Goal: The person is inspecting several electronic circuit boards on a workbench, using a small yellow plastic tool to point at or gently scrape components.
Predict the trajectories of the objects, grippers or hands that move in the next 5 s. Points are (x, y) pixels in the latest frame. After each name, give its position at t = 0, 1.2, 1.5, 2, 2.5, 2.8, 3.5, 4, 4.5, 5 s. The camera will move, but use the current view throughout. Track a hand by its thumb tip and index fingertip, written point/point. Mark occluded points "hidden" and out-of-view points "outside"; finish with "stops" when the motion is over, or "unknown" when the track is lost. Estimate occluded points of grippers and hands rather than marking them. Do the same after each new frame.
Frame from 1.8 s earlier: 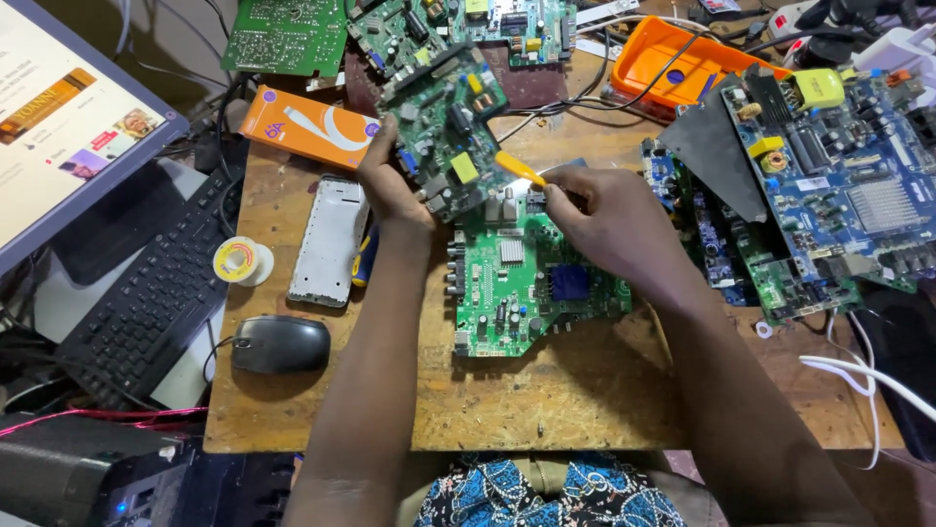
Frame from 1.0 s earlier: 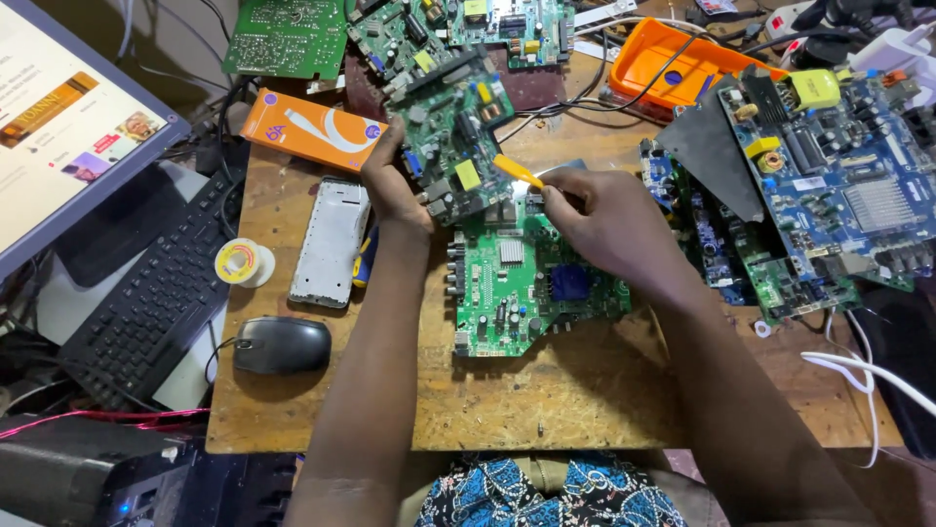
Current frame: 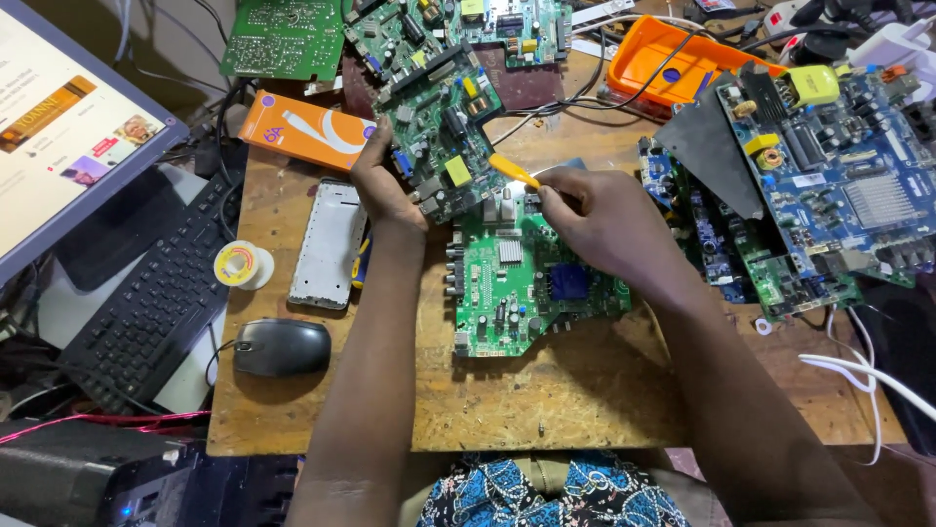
dark green circuit board with yellow transformer: (440, 133) (439, 133) (444, 135) (450, 141) (449, 140) (450, 140) (450, 139) (451, 140) (455, 143) (458, 145)
left hand: (376, 116)/(390, 121) (380, 118)/(390, 120) (386, 116)/(397, 119) (390, 119)/(402, 121) (391, 122)/(397, 118) (391, 123)/(396, 120) (390, 122)/(397, 120) (393, 123)/(400, 119) (396, 126)/(399, 120) (402, 121)/(402, 117)

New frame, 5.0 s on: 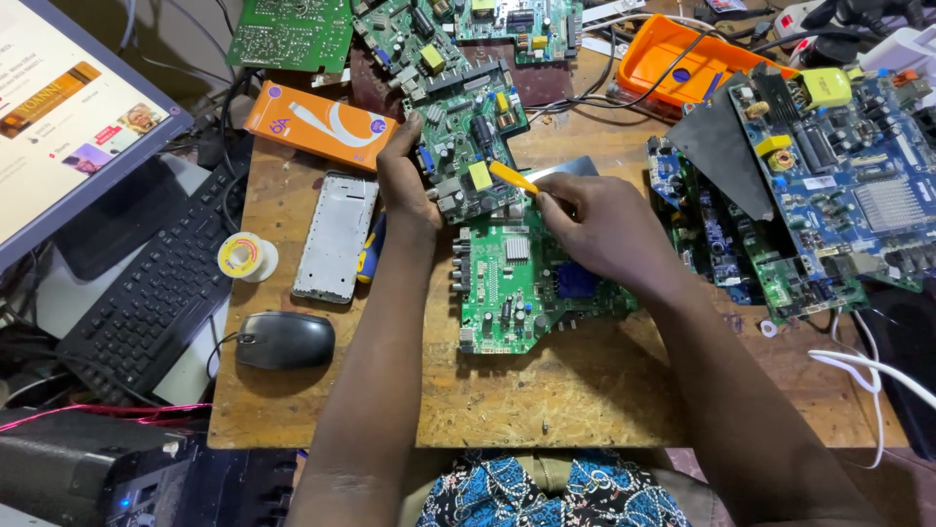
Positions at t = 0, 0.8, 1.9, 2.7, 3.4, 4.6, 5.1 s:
dark green circuit board with yellow transformer: (465, 141) (467, 141) (461, 136) (458, 137) (458, 136) (519, 146) (518, 146)
yellow plastic brush tool: (526, 184) (526, 185) (533, 183) (533, 187) (528, 202) (538, 187) (551, 161)
left hand: (410, 115)/(409, 111) (416, 114)/(410, 112) (401, 120)/(404, 116) (396, 117)/(397, 118) (397, 116)/(395, 117) (464, 117)/(475, 116) (464, 115)/(477, 126)
right hand: (546, 204)/(532, 192) (544, 205)/(528, 191) (546, 199)/(533, 187) (549, 202)/(535, 195) (540, 213)/(529, 206) (553, 196)/(540, 186) (574, 167)/(556, 153)

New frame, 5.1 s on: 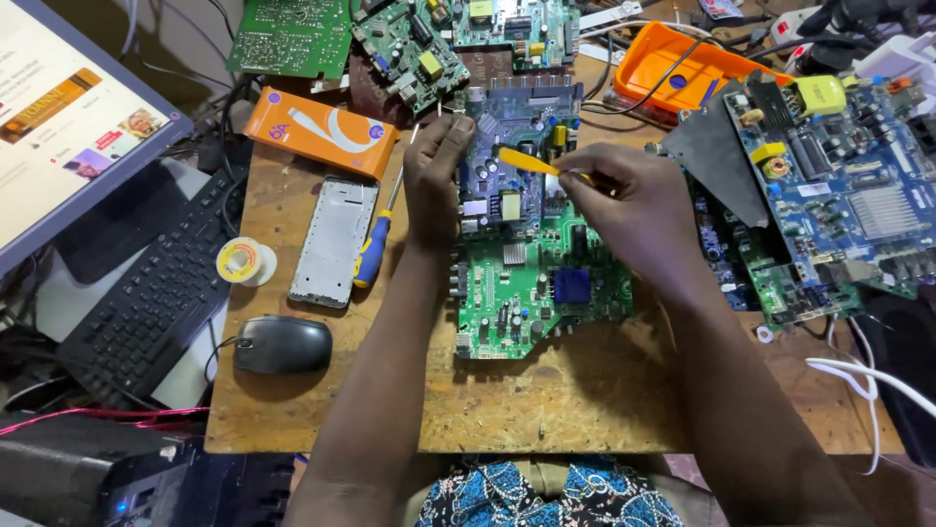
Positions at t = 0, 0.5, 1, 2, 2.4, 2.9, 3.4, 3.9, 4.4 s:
yellow plastic brush tool: (547, 168) (539, 162) (527, 169) (549, 153) (553, 149) (548, 164) (562, 146) (554, 143) (558, 137)
left hand: (461, 122)/(474, 133) (461, 123)/(476, 139) (460, 121)/(484, 141) (464, 121)/(488, 148) (466, 120)/(488, 151) (464, 116)/(483, 153) (472, 122)/(490, 158) (471, 121)/(487, 162) (478, 121)/(497, 161)
right hand: (570, 174)/(553, 160) (562, 176)/(549, 160) (556, 179)/(536, 165) (575, 161)/(556, 146) (576, 160)/(564, 141) (575, 176)/(561, 161) (587, 155)/(574, 137) (573, 160)/(565, 143) (583, 147)/(573, 130)

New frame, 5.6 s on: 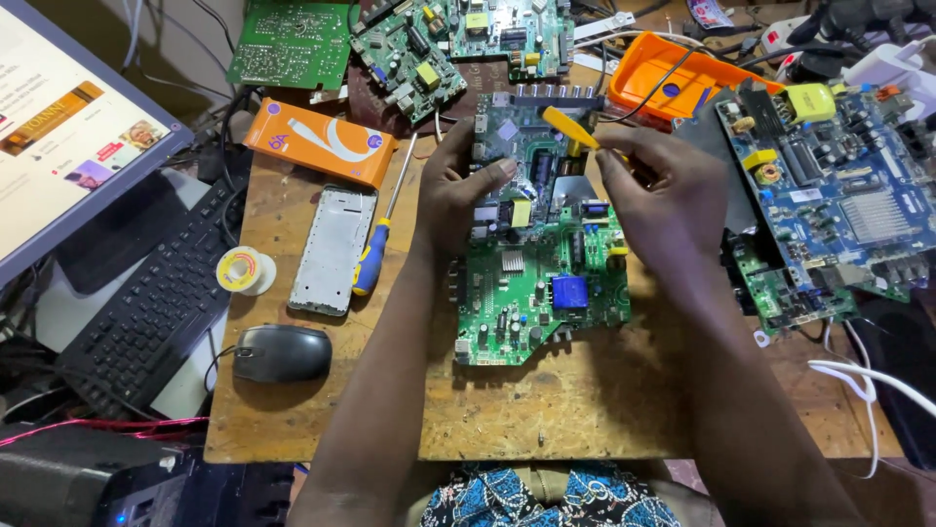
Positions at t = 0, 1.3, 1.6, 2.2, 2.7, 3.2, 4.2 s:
dark green circuit board with yellow transformer: (528, 161) (520, 160) (516, 159) (516, 159) (513, 159) stops
yellow plastic brush tool: (586, 139) (597, 140) (594, 143) (593, 143) (591, 148) (588, 148) (569, 165)
left hand: (516, 164)/(505, 129) (505, 157)/(493, 123) (507, 153)/(492, 120) (501, 153)/(486, 120) (499, 152)/(485, 121) (497, 156)/(483, 123) (491, 147)/(475, 123)
right hand: (598, 153)/(594, 135) (606, 159)/(603, 142) (605, 160)/(599, 145) (607, 163)/(597, 149) (605, 168)/(595, 150) (606, 168)/(582, 135) (586, 194)/(566, 161)

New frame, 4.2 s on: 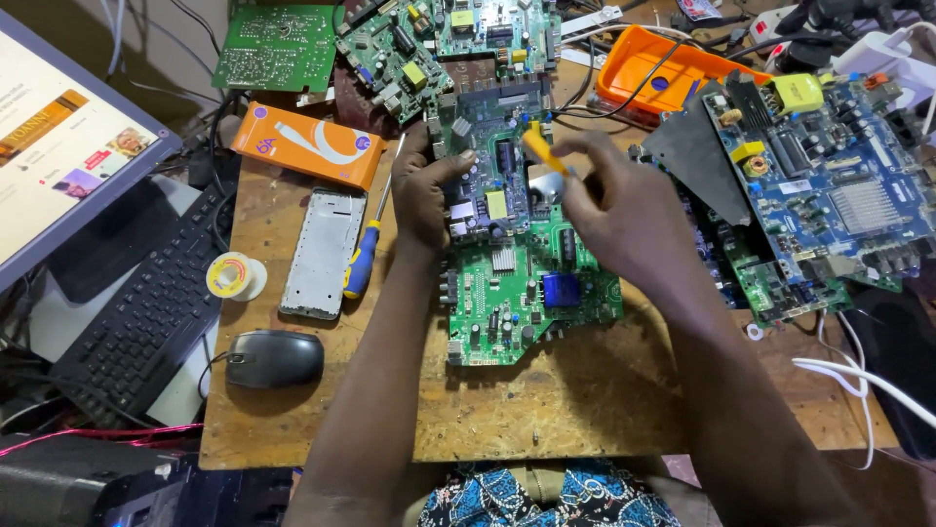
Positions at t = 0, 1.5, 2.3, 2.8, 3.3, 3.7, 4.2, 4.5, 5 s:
yellow plastic brush tool: (554, 162) (514, 197) (509, 213) stops
right hand: (572, 191)/(551, 158) (533, 215)/(510, 190) (523, 228)/(501, 200) (520, 229)/(497, 200) (511, 232)/(488, 202) (509, 232)/(487, 200) (516, 230)/(493, 203) (519, 233)/(498, 209) (519, 234)/(497, 210)

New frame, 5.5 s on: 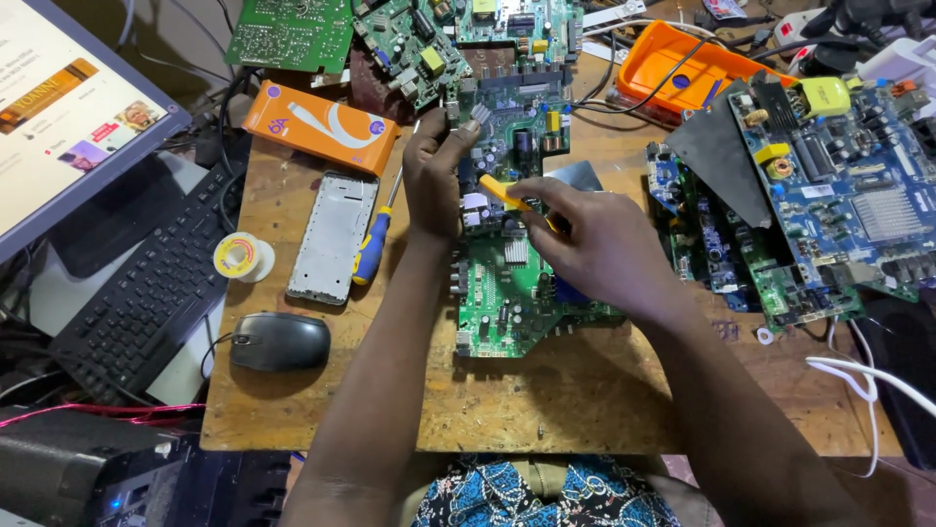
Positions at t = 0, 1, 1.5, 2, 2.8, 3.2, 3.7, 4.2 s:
yellow plastic brush tool: (516, 202) (515, 201) (514, 201) (511, 203) (510, 202) (522, 208) (523, 207) (533, 182)
right hand: (531, 222)/(509, 189) (528, 220)/(505, 182) (528, 222)/(506, 181) (524, 222)/(504, 184) (525, 227)/(505, 188) (538, 226)/(513, 200) (534, 227)/(513, 194) (545, 206)/(526, 172)

